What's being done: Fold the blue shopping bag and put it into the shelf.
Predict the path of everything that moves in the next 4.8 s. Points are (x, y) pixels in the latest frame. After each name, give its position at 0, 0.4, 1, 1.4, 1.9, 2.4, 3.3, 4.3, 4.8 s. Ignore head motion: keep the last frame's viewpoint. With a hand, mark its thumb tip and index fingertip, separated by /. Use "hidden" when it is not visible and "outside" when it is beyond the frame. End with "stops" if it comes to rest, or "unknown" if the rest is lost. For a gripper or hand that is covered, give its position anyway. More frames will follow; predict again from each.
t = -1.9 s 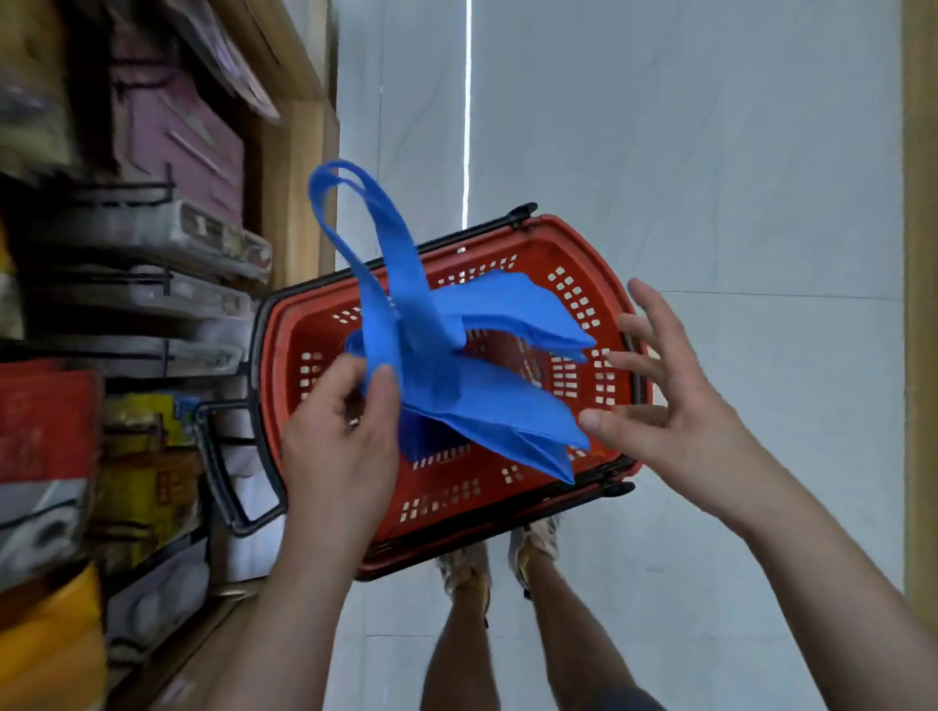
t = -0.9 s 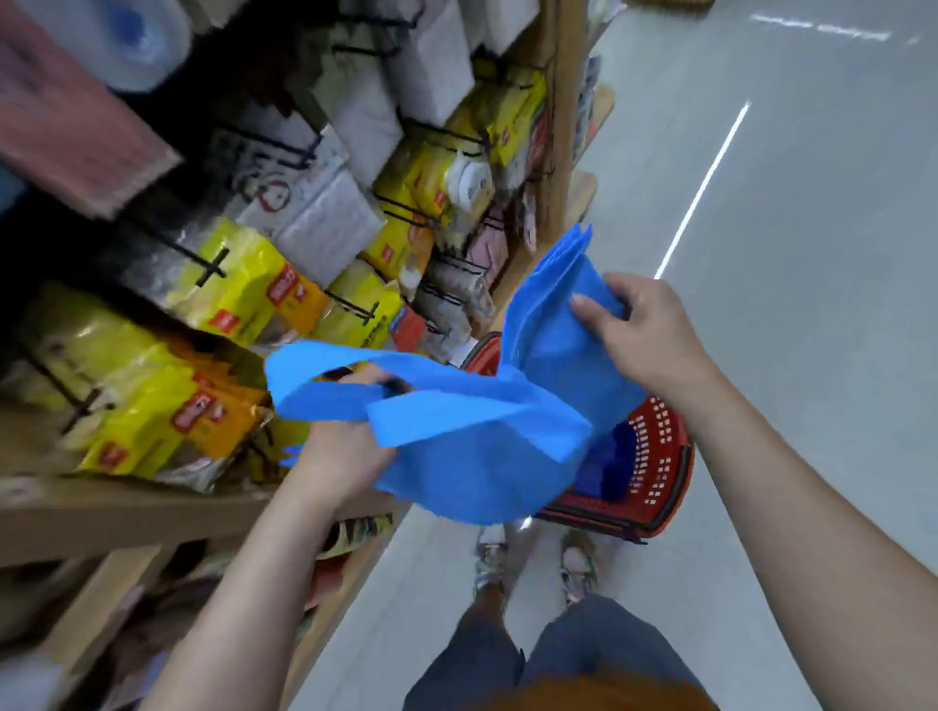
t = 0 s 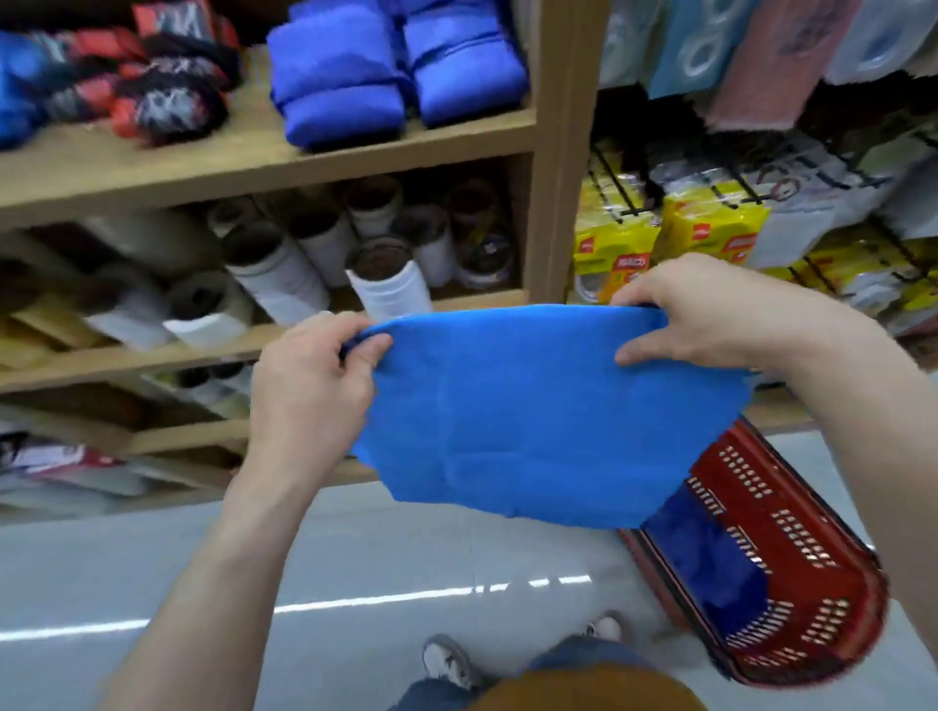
light blue shopping bag: (535, 413) (214, 425) outside outside outside outside outside outside outside
left hand: (382, 337)/(379, 332) (5, 477)/outside outside outside outside outside outside outside outside
right hand: (610, 359)/(610, 343) (195, 317)/(193, 319) outside outside outside outside outside outside/(0, 177) outside

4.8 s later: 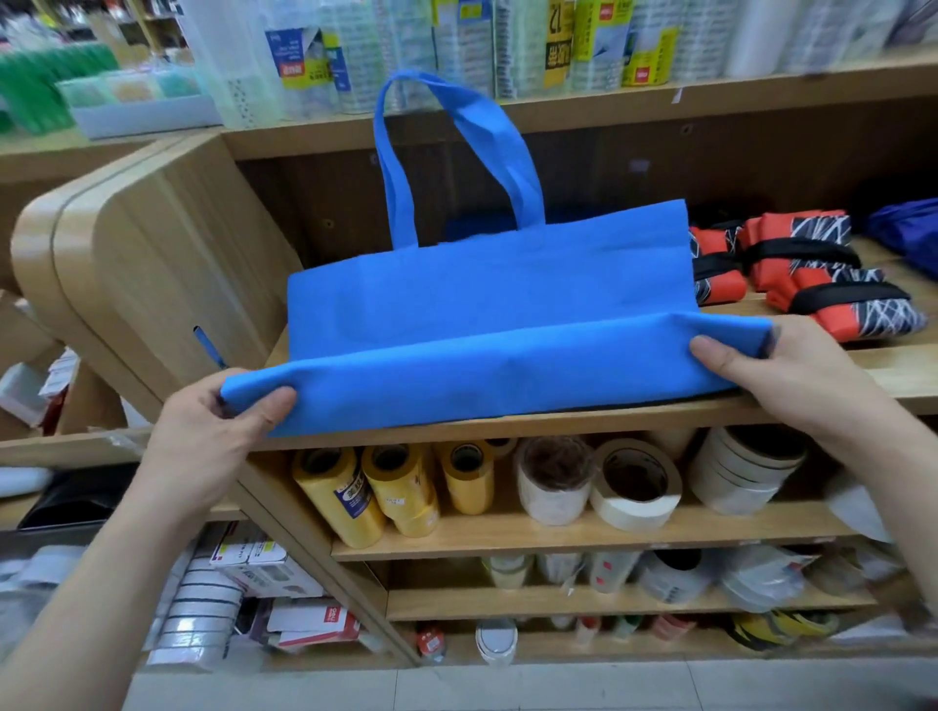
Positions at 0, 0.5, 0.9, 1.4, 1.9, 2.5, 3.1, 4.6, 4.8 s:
light blue shopping bag: (491, 323) (492, 348) (489, 352) (487, 338) (503, 331) (506, 381) (515, 370) (498, 357) (507, 367)
left hand: (293, 388)/(297, 386) (318, 382)/(285, 360) (307, 376)/(305, 374) (316, 385)/(318, 384) (327, 362)/(288, 344) (507, 369)/(517, 352) (479, 370)/(469, 335) (471, 350)/(466, 333) (482, 359)/(490, 346)
right hand: (688, 343)/(689, 353) (669, 336)/(712, 306) (649, 353)/(648, 355) (674, 362)/(674, 370) (660, 284)/(695, 242) (566, 196)/(574, 88) (528, 330)/(543, 214) (499, 342)/(500, 308) (503, 306)/(509, 297)

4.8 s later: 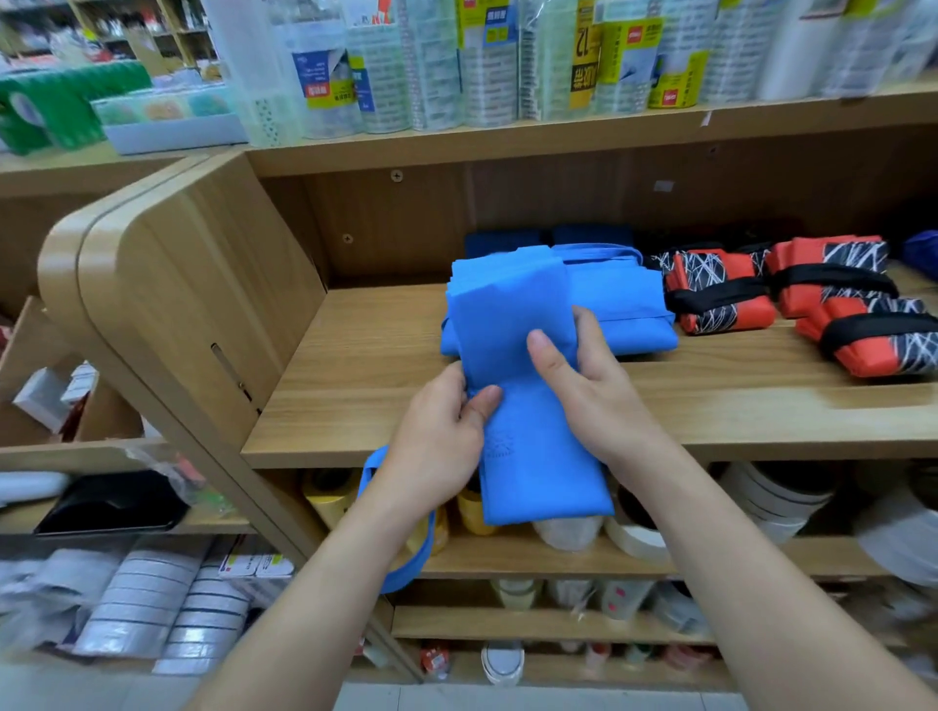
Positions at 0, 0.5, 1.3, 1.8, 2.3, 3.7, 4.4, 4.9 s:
light blue shopping bag: (525, 393) (564, 388) (585, 402) (554, 408) (611, 400) (659, 396) (722, 474) (761, 484)
left hand: (498, 384)/(508, 371) (498, 472)/(547, 390) (560, 397)/(549, 346) (545, 401)/(542, 359) (538, 427)/(535, 376) (448, 271)/(511, 228) (486, 353)/(508, 187) (489, 195)/(581, 216)
right hand: (522, 332)/(528, 322) (568, 329)/(574, 307) (637, 291)/(578, 322) (537, 357)/(603, 381) (583, 398)/(630, 378) (626, 389)/(571, 270) (624, 419)/(613, 451) (710, 397)/(618, 366)

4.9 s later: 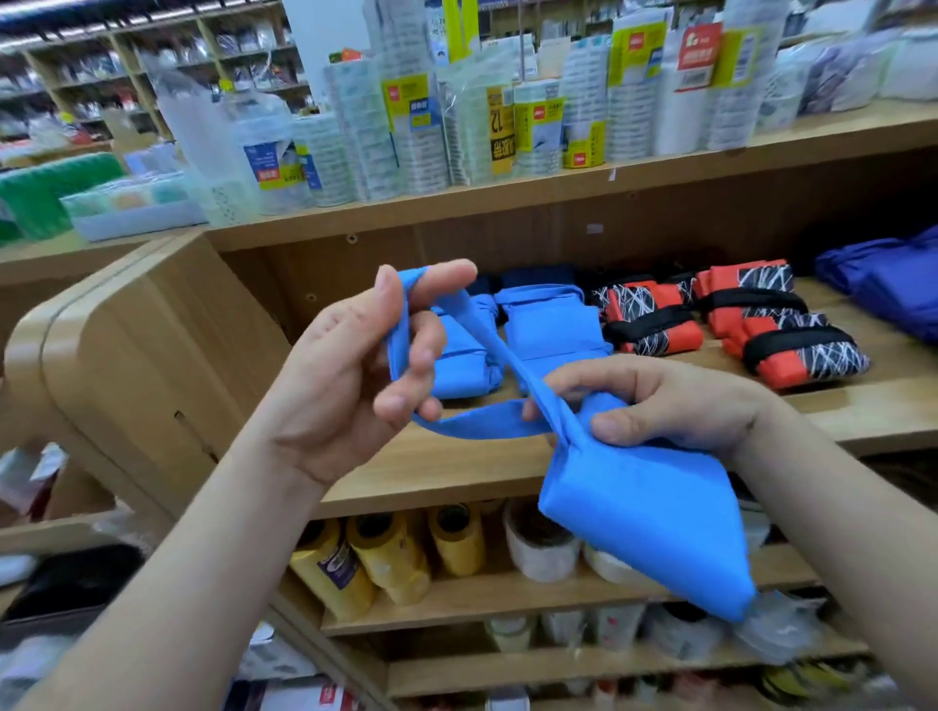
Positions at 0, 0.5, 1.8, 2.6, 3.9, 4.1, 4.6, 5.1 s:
light blue shopping bag: (645, 498) (559, 403) (553, 383) (567, 332) (343, 324) (361, 329) (368, 331) (356, 329)
left hand: (397, 271)/(473, 283) (392, 229)/(495, 236) (552, 453)/(501, 389) (530, 383)/(539, 392) (339, 326)/(295, 313) (348, 332)/(315, 326) (358, 331)/(325, 329) (483, 433)/(489, 428)
right hand: (600, 425)/(532, 403) (533, 413)/(488, 352) (582, 330)/(572, 307) (556, 331)/(598, 296) (456, 367)/(440, 319) (449, 385)/(433, 339) (453, 372)/(452, 328) (598, 411)/(584, 393)

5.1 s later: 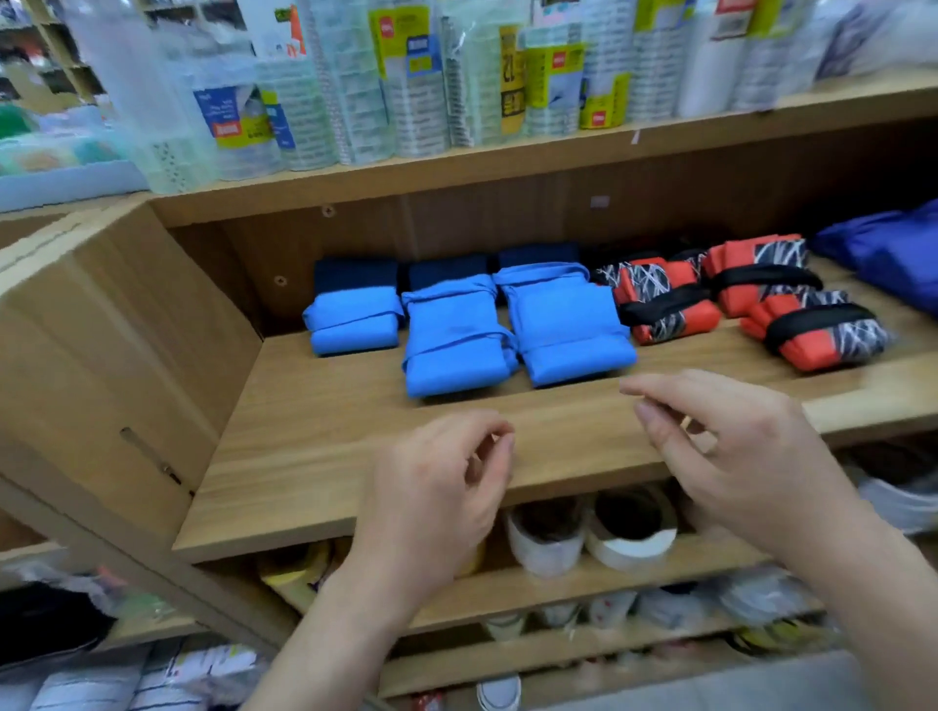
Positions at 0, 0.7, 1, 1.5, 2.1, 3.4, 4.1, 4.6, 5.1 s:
dark blue shopping bag: hidden outside outside outside outside outside outside outside (662, 552)
left hand: (512, 439)/(516, 431) outside outside outside outside outside outside outside (582, 650)/(674, 518)
right hand: (642, 408)/(619, 387) outside outside outside outside outside outside outside outside

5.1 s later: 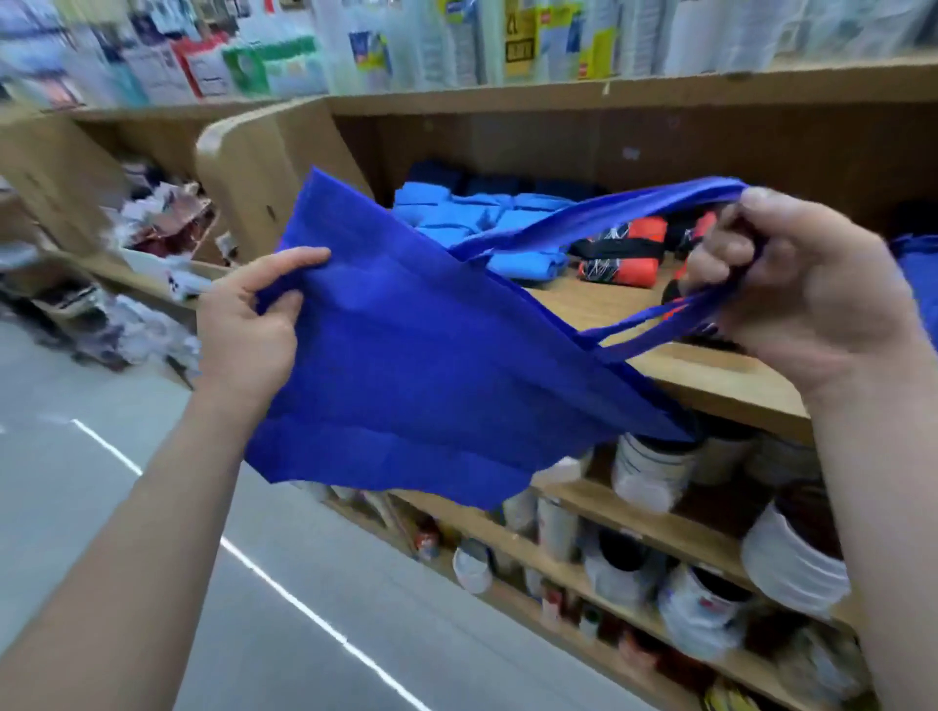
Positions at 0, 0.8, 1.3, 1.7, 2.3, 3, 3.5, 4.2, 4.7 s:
dark blue shopping bag: (432, 359) (435, 289) (478, 268) (482, 280) (452, 247) (465, 249) (455, 244) (466, 288) (457, 282)
left hand: (295, 298)/(326, 247) (287, 205)/(284, 161) (327, 288)/(370, 263) (345, 302)/(359, 279) (283, 309)/(309, 279) (311, 280)/(351, 281) (310, 292)/(323, 275) (325, 267)/(327, 231) (307, 290)/(319, 272)
right hand: (724, 201)/(742, 223) (514, 170)/(521, 157) (540, 116)/(569, 114) (430, 270)/(462, 221) (494, 339)/(484, 320) (485, 317)/(509, 302) (474, 319)/(505, 325) (543, 318)/(553, 288) (538, 358)/(499, 320)

